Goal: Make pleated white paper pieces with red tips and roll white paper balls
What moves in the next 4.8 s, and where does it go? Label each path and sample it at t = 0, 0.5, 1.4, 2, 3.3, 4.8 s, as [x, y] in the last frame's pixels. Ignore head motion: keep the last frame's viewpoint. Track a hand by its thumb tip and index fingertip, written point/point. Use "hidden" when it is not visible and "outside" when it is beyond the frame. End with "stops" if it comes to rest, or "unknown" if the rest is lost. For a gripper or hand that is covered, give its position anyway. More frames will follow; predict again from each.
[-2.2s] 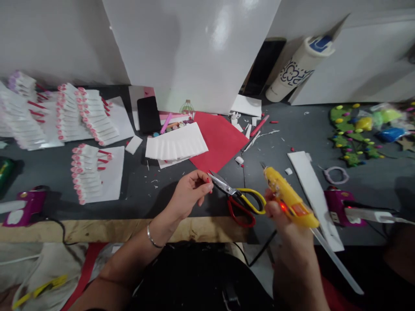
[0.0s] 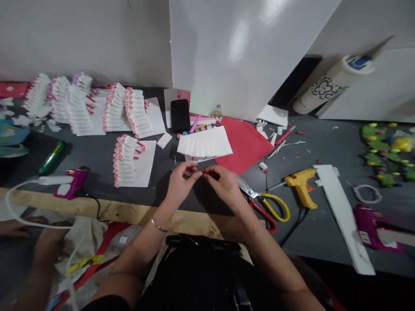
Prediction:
small red paper piece: [204, 173] [199, 162] hidden hidden hidden [205, 158]
left hand: [199, 172]/[197, 167] [190, 168]/[190, 160] [191, 168]/[191, 160] [191, 168]/[191, 159] [190, 168]/[189, 159] [203, 160]/[204, 159]
right hand: [206, 175]/[203, 175] [201, 165]/[199, 165] [203, 160]/[201, 161] [204, 159]/[202, 160] stops

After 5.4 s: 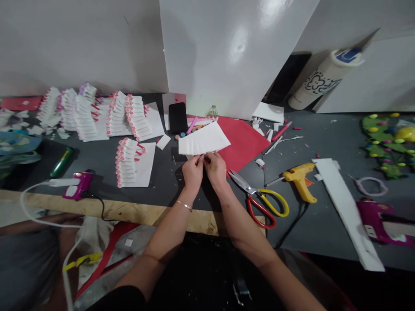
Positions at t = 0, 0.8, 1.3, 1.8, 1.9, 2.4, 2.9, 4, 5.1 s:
scissors with red and yellow handles: [257, 196] [257, 196] [256, 195] [262, 206] [265, 209] [253, 212] [252, 213] [261, 204] [261, 196]
small red paper piece: [204, 155] hidden hidden [200, 176] [205, 182] [214, 185] [216, 187] [216, 184] [200, 169]
left hand: [202, 157]/[204, 159] [202, 157]/[204, 160] [198, 157]/[200, 162] [198, 172]/[201, 175] [203, 178]/[205, 182] [214, 189]/[213, 196] [216, 191]/[215, 197] [216, 183]/[215, 189] [196, 169]/[197, 167]
right hand: [205, 159]/[202, 162] [214, 173]/[214, 171] [261, 209]/[260, 201] [259, 212]/[258, 199] [256, 216]/[252, 200] [247, 217]/[247, 207] [247, 217]/[246, 208] [254, 207]/[258, 201] [204, 168]/[201, 168]

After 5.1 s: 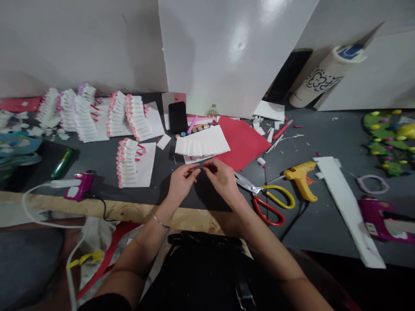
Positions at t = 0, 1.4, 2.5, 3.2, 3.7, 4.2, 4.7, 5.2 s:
small red paper piece: [200, 168] [199, 159] [198, 160] hidden hidden hidden hidden hidden
left hand: [197, 169]/[198, 167] [191, 163]/[186, 158] stops
right hand: [205, 168]/[202, 168] [201, 159]/[200, 160] [200, 160]/[200, 163] [201, 160]/[201, 162] stops

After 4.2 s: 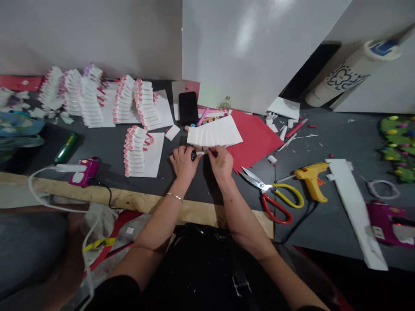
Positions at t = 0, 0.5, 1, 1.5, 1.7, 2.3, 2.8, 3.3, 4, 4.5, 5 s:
scissors with red and yellow handles: [272, 192] [272, 192] [272, 192] [272, 192] [272, 192] [272, 192] [272, 192] [272, 192] [272, 192] [268, 190] [249, 198]
left hand: [199, 155]/[194, 151] [199, 155]/[194, 151] [200, 155]/[194, 151] [199, 155]/[194, 149] [198, 153]/[192, 148] [199, 150]/[201, 150] [200, 150]/[202, 150] [201, 150]/[201, 151] [226, 170]/[225, 171] [223, 167]/[218, 169] [230, 175]/[224, 175]
right hand: [210, 150]/[208, 153] [209, 151]/[208, 152] [209, 151]/[208, 152] [212, 156]/[211, 158] [214, 151]/[213, 151] [209, 148]/[206, 148] [209, 149]/[206, 148] [209, 149]/[207, 148] [246, 181]/[243, 181] [277, 202]/[273, 186] [242, 203]/[247, 189]

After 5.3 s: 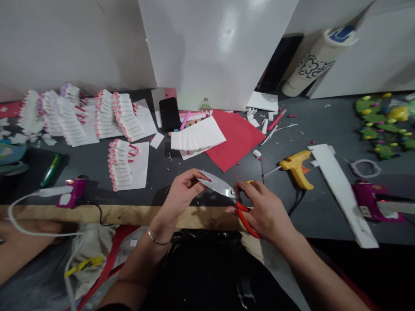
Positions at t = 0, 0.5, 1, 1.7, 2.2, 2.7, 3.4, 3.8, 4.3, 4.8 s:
scissors with red and yellow handles: [236, 199] [237, 200] [263, 174] [267, 170] stops
small red paper piece: [199, 177] [199, 177] [207, 174] [200, 171] [195, 156] stops
left hand: [208, 184]/[205, 182] [208, 184]/[206, 183] [208, 175]/[206, 176] [201, 172]/[199, 171] [188, 167]/[190, 159] stops
right hand: [229, 203]/[233, 189] [230, 204]/[234, 192] [256, 180]/[261, 169] [201, 174]/[200, 175] [196, 157]/[194, 158] [196, 154]/[195, 155] stops

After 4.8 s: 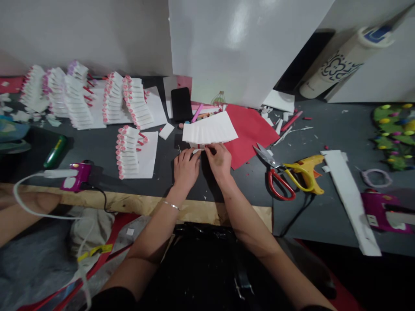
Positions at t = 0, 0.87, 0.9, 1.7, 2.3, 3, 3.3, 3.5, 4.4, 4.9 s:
small red paper piece: [206, 148] hidden hidden hidden hidden hidden hidden hidden [219, 166] [220, 168]
left hand: [198, 161]/[201, 152] [189, 157]/[190, 149] [189, 157]/[190, 149] [196, 161]/[198, 156] [199, 152]/[195, 151] [198, 151]/[197, 152] [199, 150]/[197, 152] [199, 151]/[197, 152] [219, 163]/[220, 163] [220, 167]/[219, 166]
right hand: [207, 148]/[205, 148] [234, 142]/[232, 137] [234, 141]/[232, 137] [210, 150]/[208, 150] [209, 150]/[207, 150] [209, 149]/[207, 150] [208, 149]/[208, 150] [209, 150]/[207, 151] [245, 169]/[242, 165] [281, 179]/[283, 165]

